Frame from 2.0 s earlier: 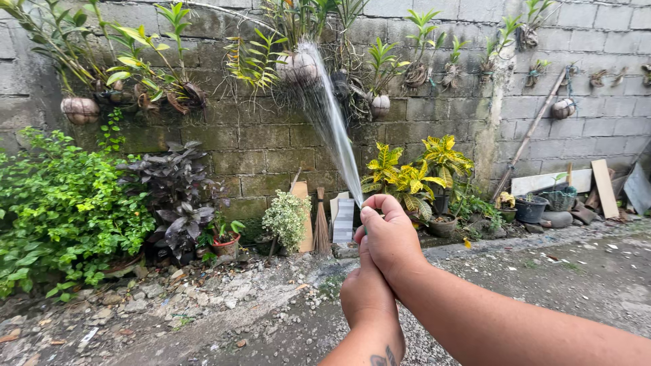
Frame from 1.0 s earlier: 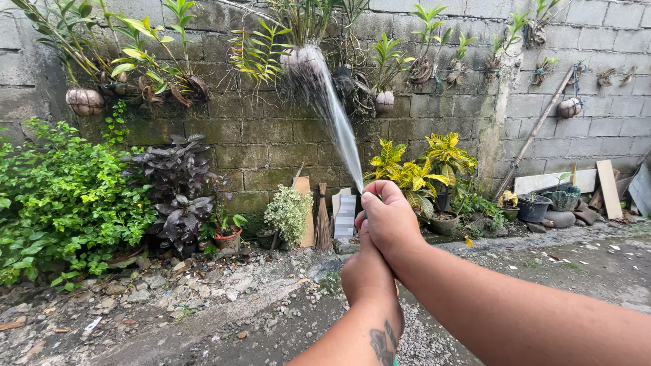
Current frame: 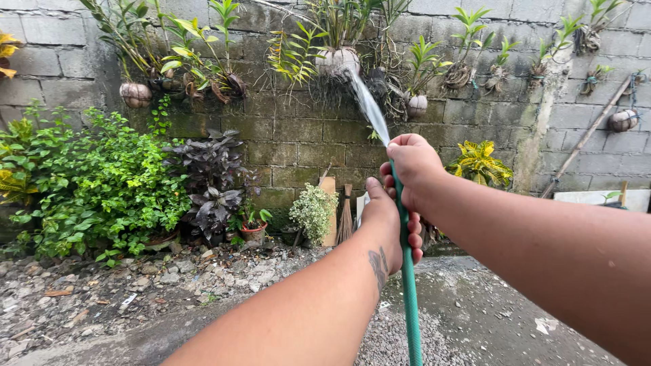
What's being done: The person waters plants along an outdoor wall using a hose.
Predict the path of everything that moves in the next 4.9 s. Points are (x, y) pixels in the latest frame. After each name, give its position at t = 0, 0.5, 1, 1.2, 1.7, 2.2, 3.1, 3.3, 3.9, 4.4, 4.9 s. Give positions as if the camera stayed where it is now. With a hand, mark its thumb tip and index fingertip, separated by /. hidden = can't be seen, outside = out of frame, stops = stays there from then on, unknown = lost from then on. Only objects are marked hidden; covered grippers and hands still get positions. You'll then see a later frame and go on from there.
green garden hose: (408, 266) (406, 267) (413, 283) (419, 291) (427, 305) (425, 310) (388, 308) (387, 310) (394, 314) (395, 312) (396, 309)
left hand: (371, 175)/(408, 212) (373, 170)/(403, 212) (384, 176)/(409, 220) (388, 185)/(415, 229) (385, 196)/(422, 236) (375, 206)/(424, 236) (342, 208)/(377, 242) (341, 209)/(377, 244) (346, 207)/(381, 249) (352, 204)/(388, 246) (354, 202)/(386, 246)
right hand: (390, 147)/(390, 146) (386, 140)/(386, 143) (400, 152)/(397, 148) (399, 163)/(396, 158) (391, 174)/(387, 166) (380, 179)/(374, 177) (349, 183)/(344, 179) (350, 186)/(344, 182) (355, 191)/(350, 186) (356, 192)/(351, 186) (361, 192)/(356, 186)

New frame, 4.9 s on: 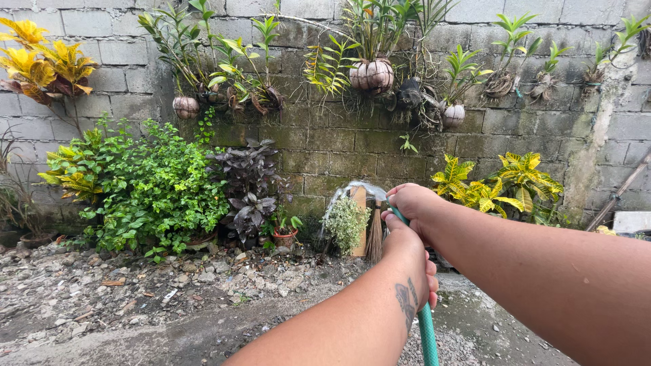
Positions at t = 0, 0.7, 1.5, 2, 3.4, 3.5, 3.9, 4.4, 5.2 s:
green garden hose: (425, 320) (419, 230) (427, 241) (426, 239) (471, 203) (468, 205) stops
left hand: (385, 211)/(415, 255) (408, 231)/(432, 271) (415, 241)/(448, 280) (413, 239)/(446, 278) (456, 198)/(484, 243) (454, 199)/(484, 244) (453, 204)/(482, 242) (451, 204)/(479, 239) (451, 205)/(482, 248)
right hand: (393, 202)/(388, 196) (404, 181)/(401, 177) (402, 202)/(399, 203) (403, 196)/(398, 195) (462, 129)/(459, 123) (459, 130)/(456, 126) (458, 134)/(454, 130) stops

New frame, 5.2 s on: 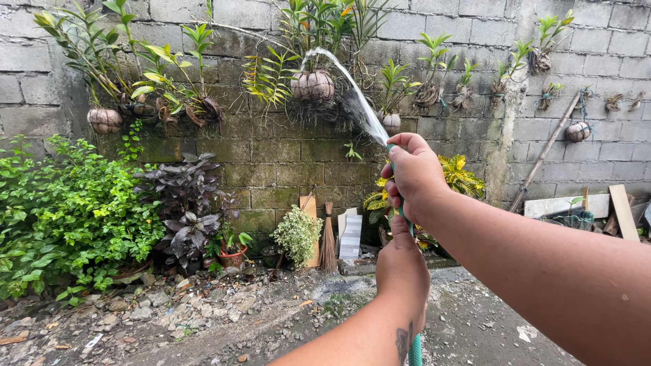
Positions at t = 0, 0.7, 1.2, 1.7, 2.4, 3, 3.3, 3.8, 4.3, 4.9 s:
green garden hose: (405, 216) (408, 214) (408, 216) (408, 214) (416, 213) (438, 223) (438, 222) (434, 221) (439, 220) (444, 223)
left hand: (394, 217)/(424, 254) (396, 212)/(423, 250) (396, 212)/(423, 246) (397, 211)/(424, 249) (405, 215)/(420, 240) (427, 221)/(455, 263) (430, 224)/(457, 265) (425, 221)/(448, 255) (430, 222)/(457, 259) (434, 224)/(467, 272)
right hand: (393, 148)/(388, 144) (396, 145)/(394, 140) (397, 145)/(394, 141) (399, 145)/(395, 139) (410, 149)/(407, 144) (429, 156)/(426, 152) (429, 158)/(426, 152) (426, 160)/(423, 155) (431, 158)/(428, 152) (436, 161)/(433, 154)

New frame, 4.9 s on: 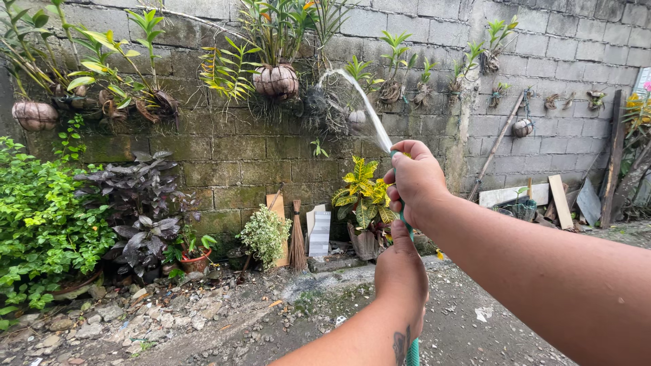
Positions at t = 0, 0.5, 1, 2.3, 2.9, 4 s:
green garden hose: (404, 219) (405, 221) (425, 222) (415, 219) (416, 222) (421, 228)
left hand: (394, 220)/(426, 265) (394, 222)/(426, 265) (415, 226)/(445, 270) (407, 223)/(437, 267) (407, 225)/(437, 270) (412, 230)/(441, 276)
right hand: (395, 157)/(392, 151) (394, 158)/(390, 154) (415, 159)/(411, 154) (408, 157)/(403, 152) (407, 158)/(402, 154) (414, 168)/(412, 162)

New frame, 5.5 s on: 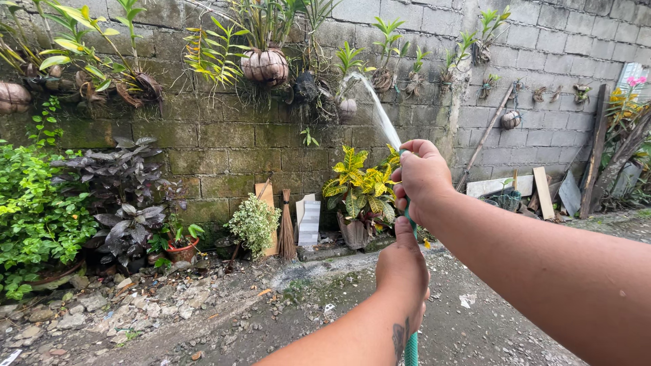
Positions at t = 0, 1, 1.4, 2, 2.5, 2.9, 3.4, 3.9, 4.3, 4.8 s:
green garden hose: (409, 217) (422, 220) (430, 220) (429, 222) (432, 225) (429, 224) (423, 223) (418, 229) (414, 234) (421, 253)
left hand: (398, 217)/(424, 262) (413, 218)/(436, 268) (420, 217)/(441, 269) (420, 220)/(442, 270) (419, 221)/(442, 269) (418, 220)/(441, 271) (412, 221)/(435, 270) (405, 224)/(429, 272) (402, 236)/(430, 281) (411, 260)/(440, 306)
right hand: (404, 155)/(401, 149) (420, 157)/(418, 151) (432, 154)/(430, 146) (431, 157)/(429, 151) (431, 158)/(430, 151) (430, 158)/(428, 151) (423, 160)/(422, 153) (414, 166)/(411, 159) (407, 176)/(403, 172) (414, 213)/(412, 208)

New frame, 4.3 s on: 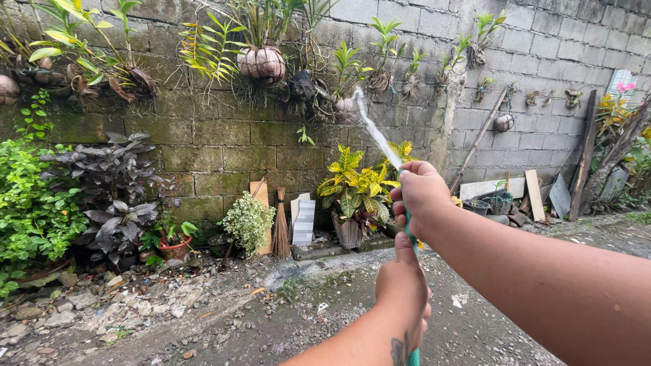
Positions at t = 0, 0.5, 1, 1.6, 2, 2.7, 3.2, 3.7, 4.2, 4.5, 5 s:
green garden hose: (410, 232) (416, 251) (409, 262) (400, 276) (400, 281) (405, 284) (401, 282) (398, 282) (397, 284) (395, 283) (389, 265)
left hand: (398, 234)/(425, 278) (406, 258)/(434, 303) (398, 269)/(431, 317) (390, 282)/(414, 329) (390, 284)/(412, 332) (396, 289)/(417, 337) (389, 289)/(419, 336) (388, 289)/(417, 337) (388, 289)/(410, 335) (386, 289)/(410, 334) (382, 273)/(400, 314)
right hand: (403, 175)/(400, 171) (409, 212)/(408, 206) (401, 220)/(397, 213) (394, 234)/(390, 227) (393, 238)/(389, 231) (400, 241)/(396, 235) (395, 242)/(390, 234) (390, 240)/(386, 236) (388, 242)/(383, 236) (388, 243)/(383, 235) (379, 228)/(376, 221)

